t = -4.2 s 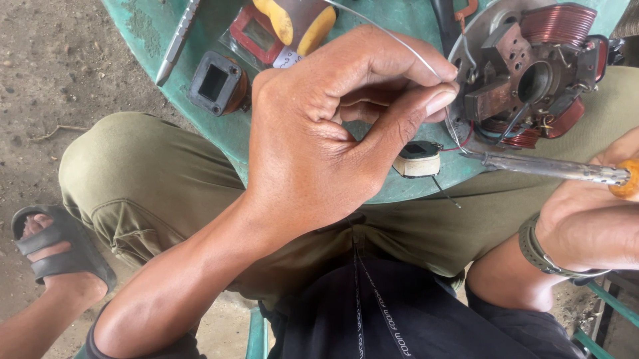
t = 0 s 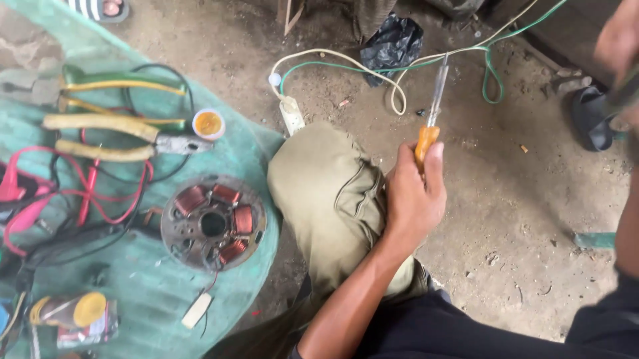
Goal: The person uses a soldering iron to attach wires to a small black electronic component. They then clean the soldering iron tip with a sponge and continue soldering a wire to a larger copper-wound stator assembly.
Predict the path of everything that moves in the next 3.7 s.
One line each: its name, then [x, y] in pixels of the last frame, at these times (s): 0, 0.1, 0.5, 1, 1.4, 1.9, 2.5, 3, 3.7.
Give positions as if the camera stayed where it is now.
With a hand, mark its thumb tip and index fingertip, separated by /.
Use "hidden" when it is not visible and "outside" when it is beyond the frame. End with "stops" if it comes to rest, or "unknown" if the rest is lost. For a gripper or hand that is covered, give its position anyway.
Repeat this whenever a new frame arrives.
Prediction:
orange-handled soldering iron: [430, 126] [427, 127] [442, 140] [446, 142] [448, 143] [449, 143] [449, 147] stops
green and black cutting pliers: [619, 98] [617, 100] [536, 151] [490, 147] [513, 128] [510, 129] [505, 138] [502, 141] [497, 140]
left hand: [438, 148]/[434, 159] [435, 149]/[430, 157] [448, 162]/[434, 159] [451, 158]/[436, 152] [452, 158]/[439, 152] [453, 158]/[439, 155] [455, 163]/[440, 166] [459, 164]/[445, 168] [457, 166]/[447, 172]
right hand: [612, 106]/[625, 100] outside [510, 173]/[546, 129] [486, 165]/[524, 127] [492, 131]/[534, 113] [506, 129]/[517, 127] [512, 139]/[514, 132] [506, 145]/[511, 130] [506, 144]/[508, 131]

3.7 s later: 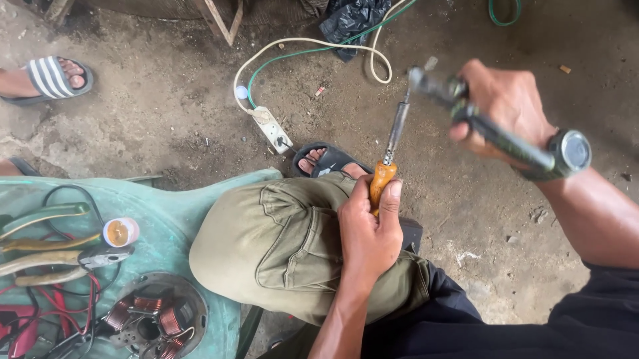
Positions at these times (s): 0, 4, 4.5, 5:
orange-handled soldering iron: [387, 163] [315, 126] [329, 143] [358, 142]
green and black cutting pliers: [465, 108] [64, 279] stops
left hand: [395, 185]/[393, 187] [331, 161]/[344, 140] [337, 170]/[350, 148] [369, 171]/[371, 166]

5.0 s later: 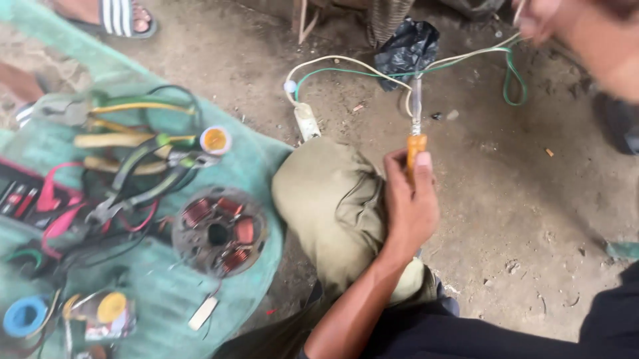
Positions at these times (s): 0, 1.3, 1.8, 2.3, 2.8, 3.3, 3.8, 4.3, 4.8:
orange-handled soldering iron: [416, 134] [411, 127] [387, 95] [387, 55] [374, 45] [404, 65] [429, 94] [444, 94] [443, 98]
small reddish-brown sandpaper piece: [520, 14] [515, 73] [473, 99] [443, 118] [419, 133] [462, 116] [534, 54] [553, 39] [543, 52]
left hand: [423, 157]/[418, 158] [415, 148]/[420, 140] [395, 121]/[411, 104] [397, 87]/[405, 68] [391, 83]/[393, 57] [421, 92]/[413, 83] [424, 117]/[412, 105] [442, 116]/[422, 107] [438, 117]/[418, 108]
right hand: [539, 18]/[522, 21] [523, 73]/[533, 64] unknown

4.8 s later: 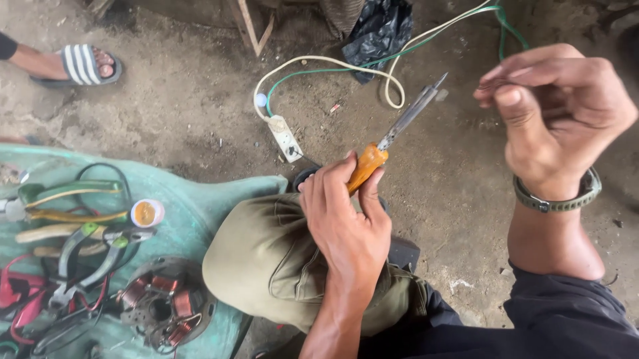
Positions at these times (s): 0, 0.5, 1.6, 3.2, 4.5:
small reddish-brown sandpaper piece: [491, 82] [475, 39] [474, 42] [474, 37] [477, 19]
left hand: [378, 171]/[355, 161] [375, 170]/[356, 168] [379, 171]/[363, 167] [375, 178]/[367, 168] [372, 181]/[374, 169]
right hand: [506, 91]/[521, 82] [484, 33]/[511, 27] [493, 30]/[513, 36] [490, 22]/[509, 30] [510, 13]/[527, 24]

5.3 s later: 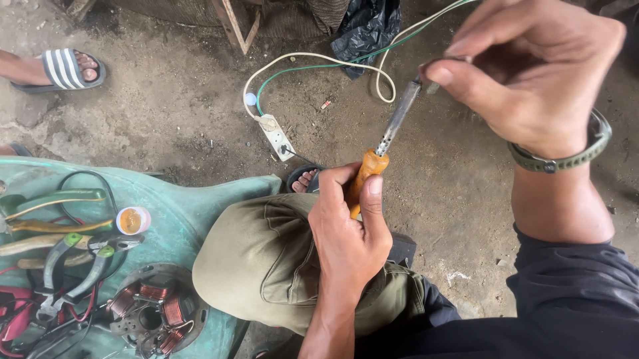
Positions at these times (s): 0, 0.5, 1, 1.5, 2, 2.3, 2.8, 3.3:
small reddish-brown sandpaper piece: [429, 72] [445, 66] [451, 55] [441, 71] [457, 58] [454, 65] [455, 51] [452, 34]
right hand: [428, 63]/[460, 52] [443, 44]/[477, 58] [440, 66]/[468, 55] [443, 68]/[471, 58] [459, 48]/[481, 39] [453, 51]/[477, 40] [451, 44]/[476, 37] [447, 43]/[468, 41]

